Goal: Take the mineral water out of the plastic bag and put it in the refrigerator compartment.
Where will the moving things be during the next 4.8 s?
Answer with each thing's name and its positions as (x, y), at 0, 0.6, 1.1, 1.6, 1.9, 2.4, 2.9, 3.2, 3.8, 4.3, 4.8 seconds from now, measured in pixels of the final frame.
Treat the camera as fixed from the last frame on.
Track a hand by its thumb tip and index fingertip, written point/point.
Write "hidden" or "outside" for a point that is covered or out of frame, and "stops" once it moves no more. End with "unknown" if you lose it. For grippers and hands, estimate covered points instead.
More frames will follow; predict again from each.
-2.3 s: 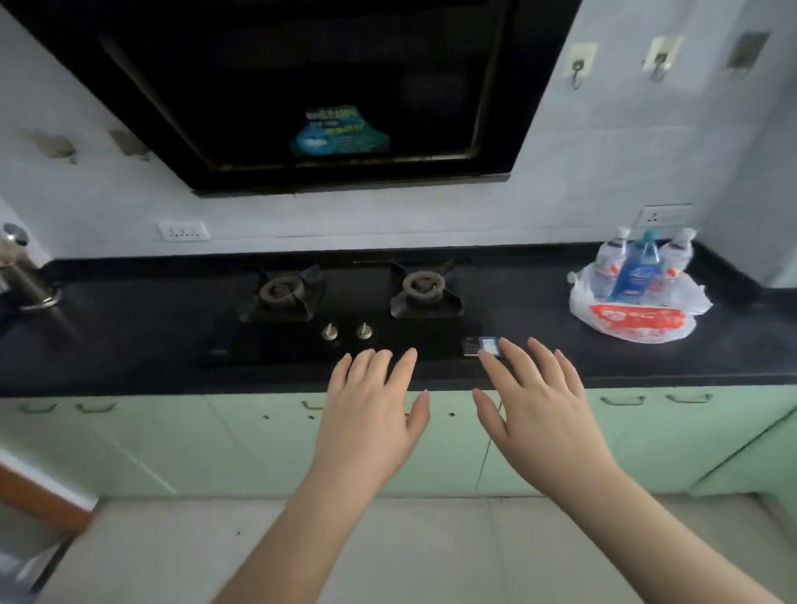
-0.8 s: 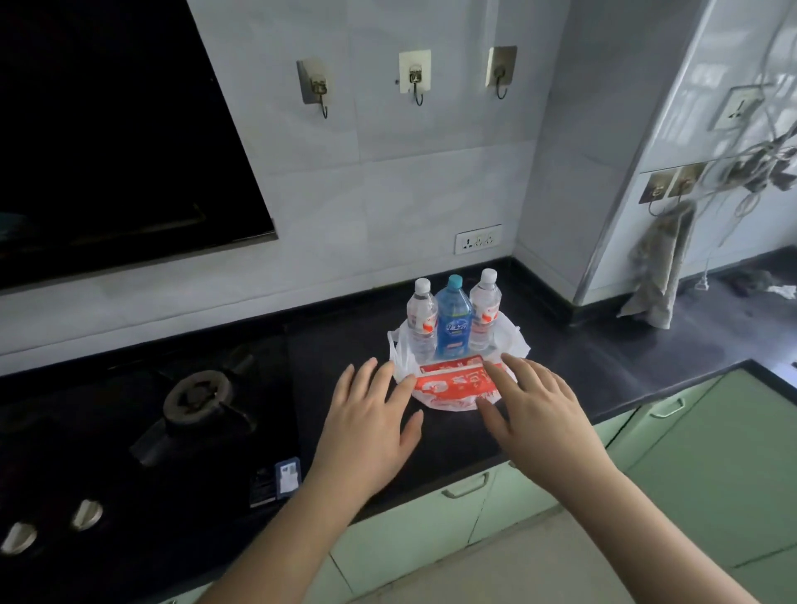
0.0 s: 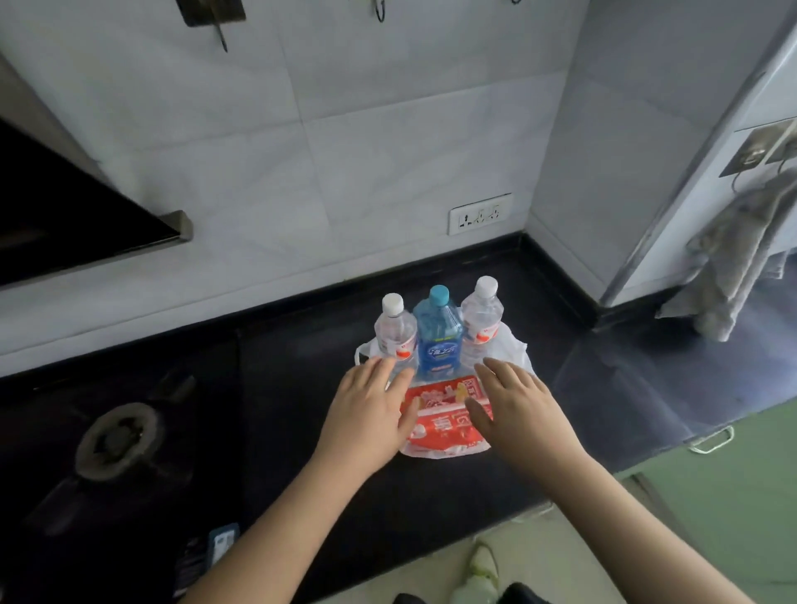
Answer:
clear water bottle with red and white label: (396, 335) (396, 335) (396, 335) (396, 336) (393, 338) (371, 318) (368, 326) (364, 331) (344, 371) (439, 491) outside
clear water bottle with red and white label: (481, 319) (481, 319) (481, 319) (482, 320) (486, 319) (536, 280) (533, 300) (509, 333) (529, 349) (617, 381) outside
left hand: (416, 400)/(408, 367) (422, 381)/(411, 371) (413, 369)/(386, 356) (422, 354)/(400, 341) (418, 355)/(396, 345) (403, 347)/(380, 321) (371, 326)/(401, 336) (346, 319)/(403, 340) (330, 351)/(382, 361) (389, 482)/(469, 455) outside
right hand: (466, 398)/(477, 368) (481, 361)/(484, 345) (474, 353)/(481, 339) (465, 336)/(478, 326) (469, 339)/(484, 324) (515, 309)/(515, 294) (546, 288)/(499, 299) (535, 328)/(478, 325) (556, 336)/(494, 339) (666, 361)/(551, 378) outside

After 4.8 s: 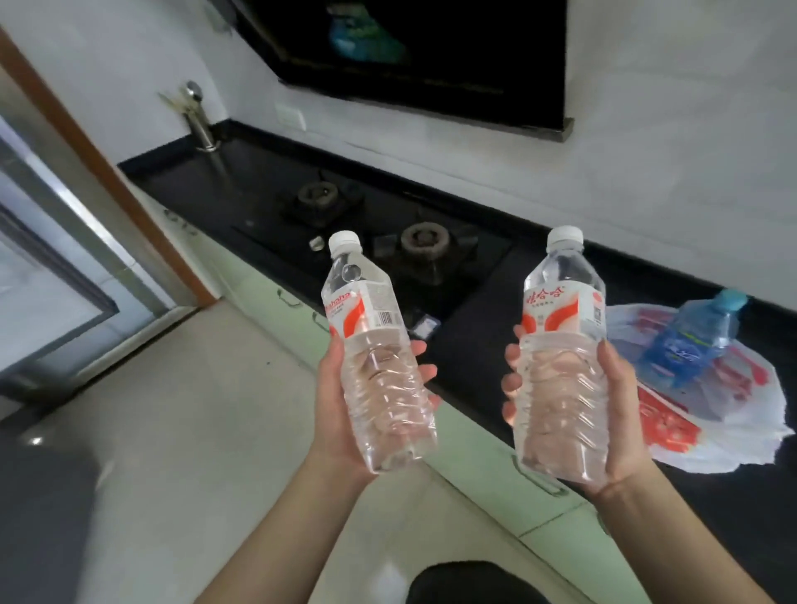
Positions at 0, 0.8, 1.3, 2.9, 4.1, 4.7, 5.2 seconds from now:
clear water bottle with red and white label: (376, 354) outside outside outside outside outside outside
clear water bottle with red and white label: (564, 359) outside outside outside outside outside outside
left hand: (349, 324)/(415, 340) outside outside outside outside outside outside
right hand: (590, 335)/(508, 336) outside outside outside outside outside outside

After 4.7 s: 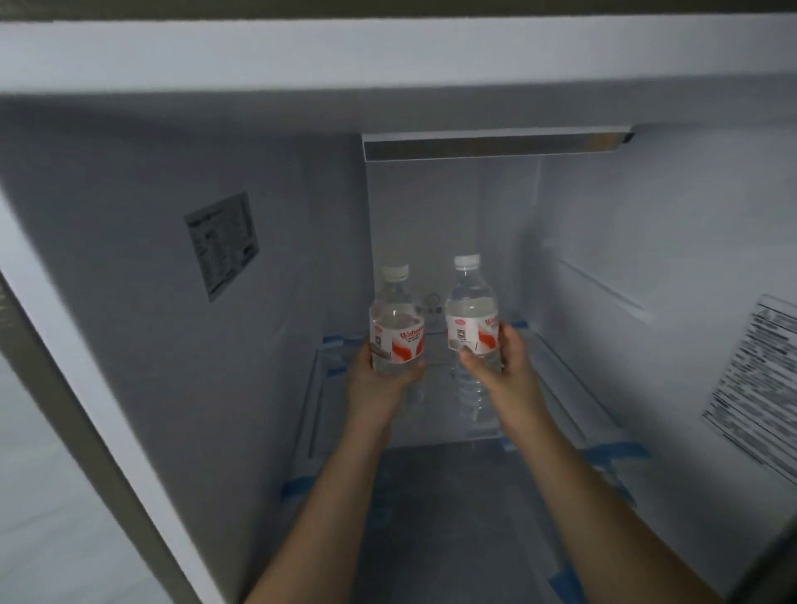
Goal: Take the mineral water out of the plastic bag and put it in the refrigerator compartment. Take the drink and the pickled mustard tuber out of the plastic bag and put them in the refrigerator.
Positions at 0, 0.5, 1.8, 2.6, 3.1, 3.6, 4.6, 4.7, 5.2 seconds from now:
clear water bottle with red and white label: (397, 339) (414, 322) (425, 319) (425, 319) (425, 319) hidden hidden hidden hidden
clear water bottle with red and white label: (473, 336) (468, 318) (467, 319) (467, 319) (467, 319) hidden hidden hidden hidden
left hand: (427, 361)/(399, 335) (433, 348)/(400, 318) (431, 439)/(411, 388) outside/(426, 549) outside unknown
right hand: (457, 350)/(479, 321) (461, 334)/(471, 308) (462, 431)/(472, 398) outside/(514, 570) outside unknown

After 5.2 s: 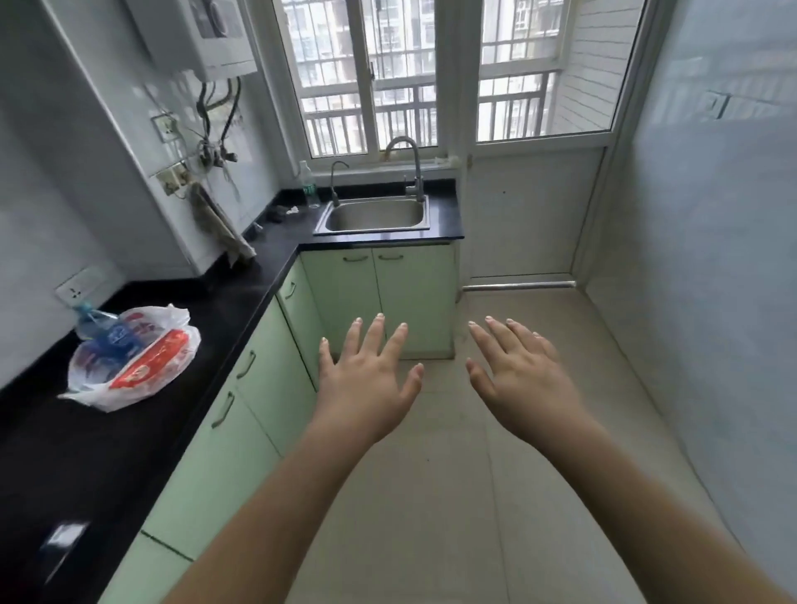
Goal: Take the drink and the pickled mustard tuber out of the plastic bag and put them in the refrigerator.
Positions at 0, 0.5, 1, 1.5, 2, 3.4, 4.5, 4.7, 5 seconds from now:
red pickled mustard tuber packet: hidden hidden hidden hidden hidden (133, 344) (149, 363) (150, 364) (148, 358)
left hand: (419, 360)/(403, 315) (207, 366)/(188, 331) (126, 363)/(104, 334) (185, 307)/(160, 298) (157, 311)/(131, 306) (145, 346)/(130, 354) (129, 347)/(129, 361) (127, 352)/(118, 361) (126, 354)/(112, 359)
right hand: (472, 359)/(472, 318) (270, 356)/(270, 321) (187, 348)/(187, 320) (214, 297)/(216, 289) (182, 302)/(183, 297) (152, 343)/(145, 340) (158, 367)/(146, 352) (164, 363)/(151, 354) (161, 345)/(161, 349)

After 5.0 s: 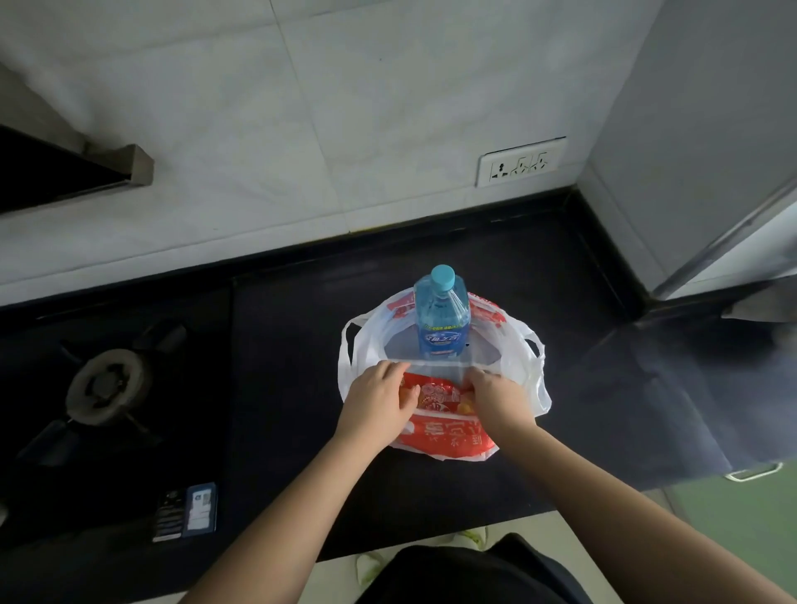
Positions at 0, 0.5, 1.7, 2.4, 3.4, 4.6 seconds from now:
blue drink bottle: (442, 315) (442, 315) (440, 313) (428, 302) (162, 453) outside
red pickled mustard tuber packet: (438, 394) (439, 385) (524, 352) (545, 346) (368, 396) (172, 598)
left hand: (418, 381)/(408, 355) (406, 373)/(401, 368) (472, 326)/(422, 306) (451, 321)/(412, 297) (119, 478)/(201, 419) outside
right hand: (471, 388)/(466, 389) (479, 376)/(470, 375) (522, 350)/(525, 345) (540, 348)/(544, 341) (366, 387)/(379, 367) (163, 586)/(168, 558)

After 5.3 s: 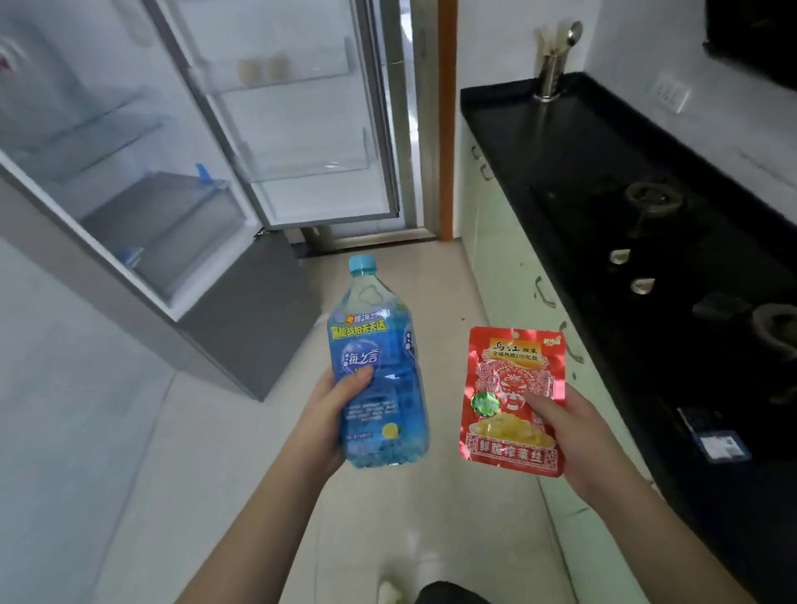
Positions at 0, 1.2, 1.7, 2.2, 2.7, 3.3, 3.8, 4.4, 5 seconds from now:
blue drink bottle: (376, 367) (156, 214) (81, 95) outside outside (32, 45) (23, 78) (53, 121) (43, 130)
red pickled mustard tuber packet: (513, 401) (266, 205) (203, 103) (104, 34) (99, 14) (110, 39) (104, 95) (154, 183) (141, 206)
left hand: (379, 367)/(385, 357) (146, 199)/(164, 217) (71, 76)/(89, 101) outside outside (48, 35)/(20, 53) (35, 68)/(17, 86) (64, 110)/(53, 135) (55, 117)/(44, 145)
right hand: (524, 389)/(519, 378) (270, 193)/(267, 189) (200, 81)/(201, 87) (100, 15)/(97, 12) outside (108, 28)/(105, 26) (100, 87)/(97, 87) (150, 178)/(150, 181) (141, 201)/(140, 206)

